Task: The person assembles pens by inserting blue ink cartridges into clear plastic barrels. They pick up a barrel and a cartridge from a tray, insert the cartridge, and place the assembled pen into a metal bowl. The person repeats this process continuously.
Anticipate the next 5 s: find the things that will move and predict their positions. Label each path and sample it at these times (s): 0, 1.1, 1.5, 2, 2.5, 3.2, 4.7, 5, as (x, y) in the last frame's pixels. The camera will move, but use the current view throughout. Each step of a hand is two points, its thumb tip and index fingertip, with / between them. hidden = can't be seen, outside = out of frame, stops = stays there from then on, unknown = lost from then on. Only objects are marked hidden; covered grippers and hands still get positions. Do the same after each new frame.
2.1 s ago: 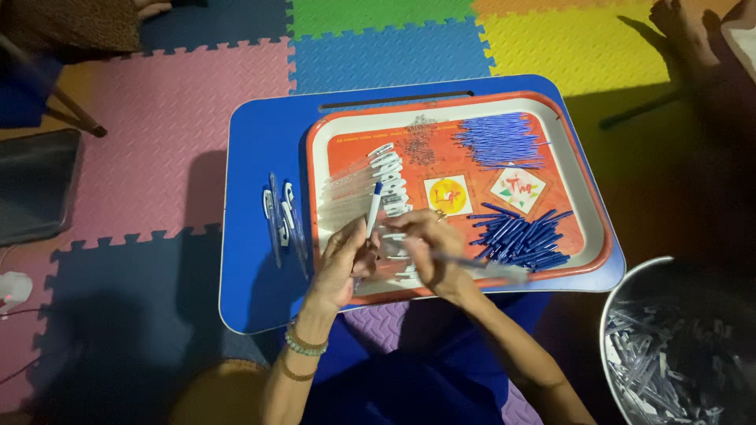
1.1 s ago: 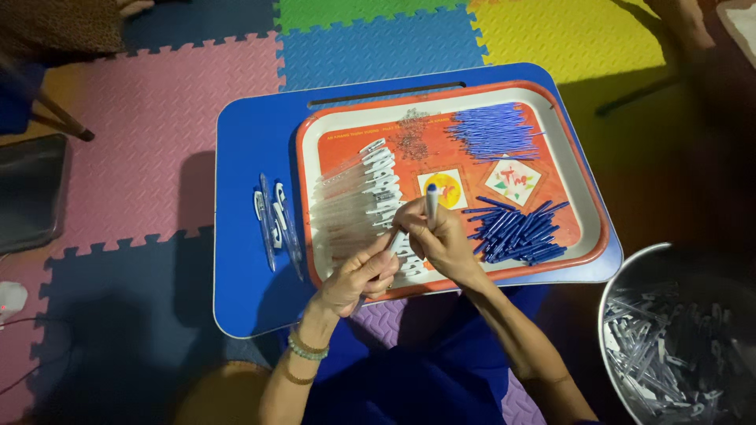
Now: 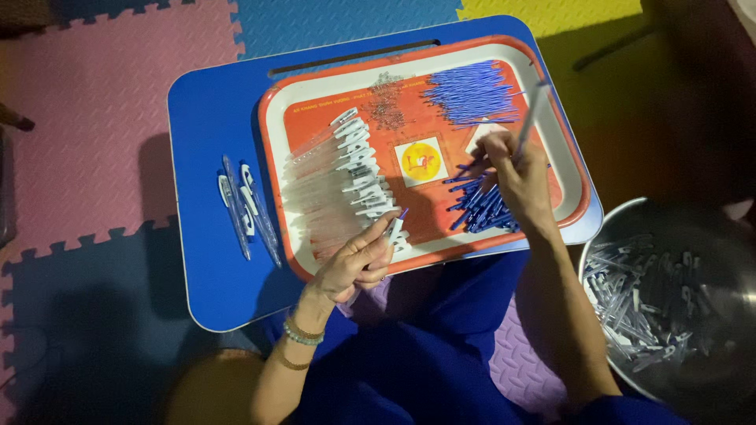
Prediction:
clear pen with white clip and blue button: (528, 124) (414, 187) (483, 112) (533, 87) (475, 127) (459, 152) (404, 131) (396, 137)
clear pen barrel with white clip: (378, 254) (376, 250) (376, 251) (373, 258) (365, 245) (360, 215) hidden hidden
thin blue ink cartridge: (402, 218) (419, 198) (425, 190) hidden hidden hidden hidden hidden
dark blue pen plunger: (468, 169) (465, 148) (465, 148) (465, 148) (465, 148) hidden hidden hidden
left hand: (383, 241)/(396, 209) (383, 231)/(399, 206) (385, 238)/(399, 215) (378, 239)/(392, 217) (373, 230)/(388, 214) (374, 217)/(376, 189) (336, 180)/(341, 165) (345, 163)/(343, 150)
right hand: (488, 139)/(478, 152) (395, 208)/(393, 203) (464, 138)/(457, 145) (515, 91)/(513, 98) (473, 140)/(472, 129) (439, 167)/(427, 173) (398, 145)/(399, 138) (400, 148)/(394, 138)

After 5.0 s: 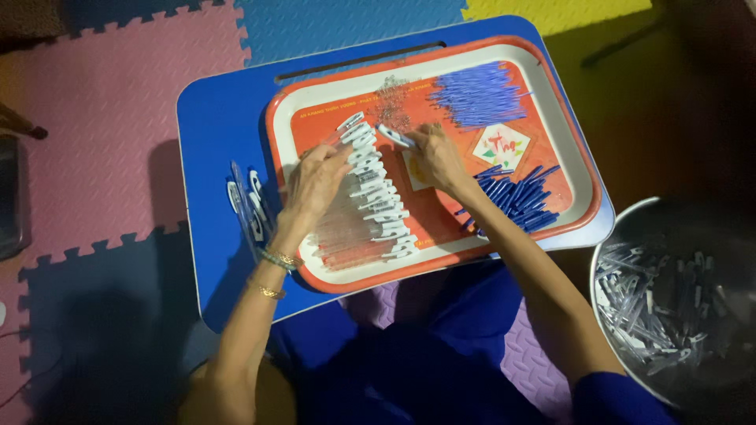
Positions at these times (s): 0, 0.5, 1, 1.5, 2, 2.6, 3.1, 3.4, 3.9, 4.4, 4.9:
clear pen with white clip and blue button: (404, 142) (399, 142) (423, 157) (428, 168) (434, 174) (420, 205) (423, 207) (467, 185) (470, 215) (464, 219) (465, 220)
clear pen barrel with white clip: (241, 213) (241, 213) (241, 213) (244, 220) (231, 235) (303, 241) (385, 247) (378, 233) (372, 227) stops
left hand: (354, 169)/(352, 156) (352, 170)/(355, 153) (262, 224)/(248, 208) (252, 221)/(242, 208) (240, 240)/(228, 224) (358, 253)/(361, 245) (391, 258)/(395, 247) (385, 236)/(389, 213) (387, 227)/(393, 205) (393, 232)/(394, 209) (391, 229)/(387, 209)
right hand: (408, 153)/(403, 143) (405, 153)/(400, 143) (415, 170)/(409, 164) (414, 180)/(411, 176) (418, 186)/(412, 181) (395, 223)/(378, 201) (405, 219)/(395, 216) (443, 179)/(409, 192) (401, 218)/(413, 209) (398, 218)/(408, 210) (385, 216)/(396, 214)

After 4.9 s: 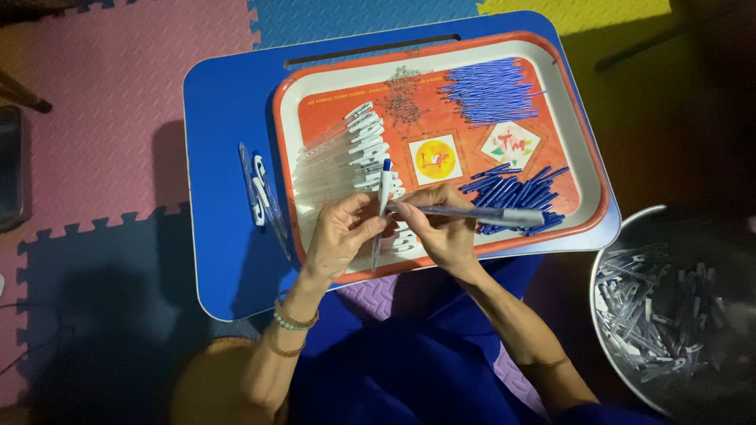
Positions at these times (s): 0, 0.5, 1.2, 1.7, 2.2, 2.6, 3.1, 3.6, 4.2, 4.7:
clear pen with white clip and blue button: (472, 214) (443, 270) (447, 153) (519, 111) (525, 144) (527, 158) (480, 137) (532, 102) (567, 100) (599, 155)
clear pen barrel with white clip: (382, 215) (380, 211) (394, 247) (396, 269) (393, 271) (394, 270) (394, 269) (392, 270) (385, 200) (363, 136)
thin blue ink cartridge: hidden hidden hidden (428, 209) (423, 210) (428, 208) (434, 199) (469, 158) (524, 129) hidden
dark blue pen plunger: (387, 165) (384, 157) (414, 190) (453, 166) (489, 180) hidden hidden hidden hidden hidden
left hand: (396, 220)/(393, 199) (392, 216)/(390, 196) (404, 254)/(415, 207) (406, 271)/(422, 215) (402, 271)/(415, 215) (406, 268)/(419, 214) (405, 267)/(419, 214) (402, 268)/(417, 215) (404, 198)/(405, 149) (376, 134)/(383, 136)
right hand: (391, 206)/(402, 204) (387, 219)/(390, 219) (420, 172)/(416, 182) (475, 127)/(465, 136) (497, 157)/(494, 160) (494, 178)/(490, 180) (452, 157)/(452, 181) (502, 118)/(492, 141) (547, 109)/(548, 107) (574, 159)/(575, 150)

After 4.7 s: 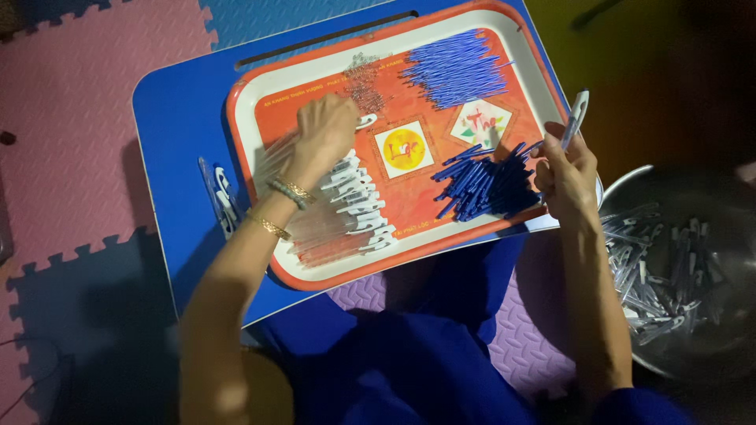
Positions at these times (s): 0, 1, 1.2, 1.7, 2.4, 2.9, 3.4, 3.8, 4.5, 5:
clear pen with white clip and blue button: (572, 128) (552, 151) (558, 155) (540, 158) (505, 166) (416, 178) (442, 191) (465, 189) (443, 199) (444, 203)
clear pen barrel with white clip: (213, 195) (213, 195) (215, 196) (221, 198) (228, 206) (319, 209) (321, 196) (336, 213) (345, 222) (347, 219)
dark blue pen plunger: hidden hidden hidden hidden hidden hidden (296, 139) (328, 157) (340, 167) (344, 166)
left hand: (343, 129)/(352, 131) (300, 144)/(302, 127) (245, 151)/(239, 131) (238, 208)/(218, 189) (243, 208)/(245, 193) (327, 209)/(313, 174) (343, 195)/(347, 176) (352, 212)/(358, 189) (364, 226)/(365, 196) (368, 225)/(366, 199)
right hand: (546, 135)/(548, 125) (529, 163)/(525, 154) (532, 166)/(527, 157) (517, 169)/(511, 160) (472, 181)/(465, 173) (393, 201)/(392, 202) (415, 201)/(407, 214) (454, 181)/(417, 193) (371, 205)/(382, 197) (365, 206)/(372, 199)

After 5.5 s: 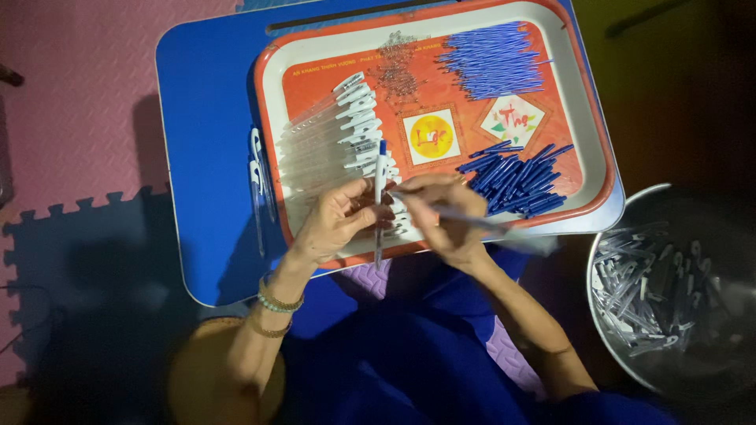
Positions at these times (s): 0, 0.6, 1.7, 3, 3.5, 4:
clear pen with white clip and blue button: (478, 222) (434, 124) (513, 142) (540, 127) (565, 73) (439, 117)
clear pen barrel with white clip: (380, 201) (397, 229) (394, 225) (343, 184) (341, 179) (362, 132)
thin blue ink cartridge: hidden hidden hidden (453, 159) (514, 107) (492, 111)
dark blue pen plunger: (383, 148) (413, 179) (478, 168) hidden hidden hidden
left hand: (394, 215)/(397, 191) (404, 237)/(415, 193) (406, 227)/(417, 172) (360, 194)/(369, 167) (361, 188)/(369, 169) (374, 141)/(381, 138)
right hand: (420, 192)/(424, 201) (409, 157)/(411, 173) (475, 156)/(462, 170) (493, 142)/(488, 148) (538, 90)/(531, 92) (417, 113)/(398, 126)

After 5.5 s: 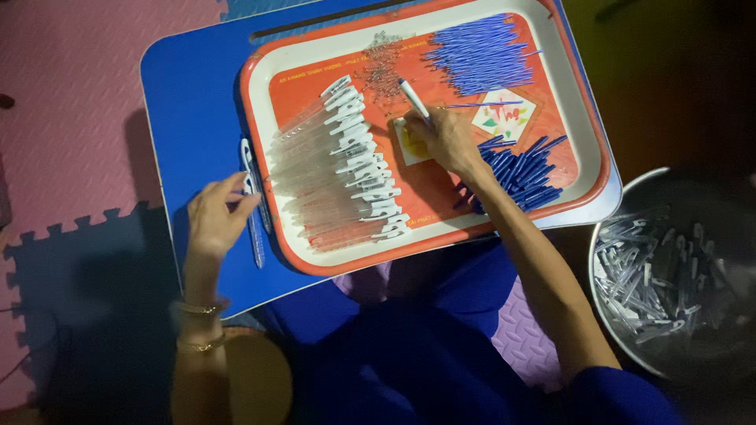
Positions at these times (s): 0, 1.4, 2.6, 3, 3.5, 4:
clear pen with white clip and blue button: (419, 106) (459, 152) (424, 186) (426, 186) (415, 265) (411, 125)
clear pen barrel with white clip: (253, 220) (269, 213) (338, 214) (343, 212) (353, 208) (363, 224)
left hand: (259, 195)/(246, 174) (266, 207)/(257, 179) (357, 218)/(348, 191) (356, 217)/(347, 194) (363, 207)/(358, 186) (378, 222)/(378, 189)
right hand: (413, 123)/(411, 118) (463, 132)/(417, 161) (355, 199)/(362, 190) (364, 196)/(367, 189) (375, 218)/(365, 208) (382, 166)/(374, 165)

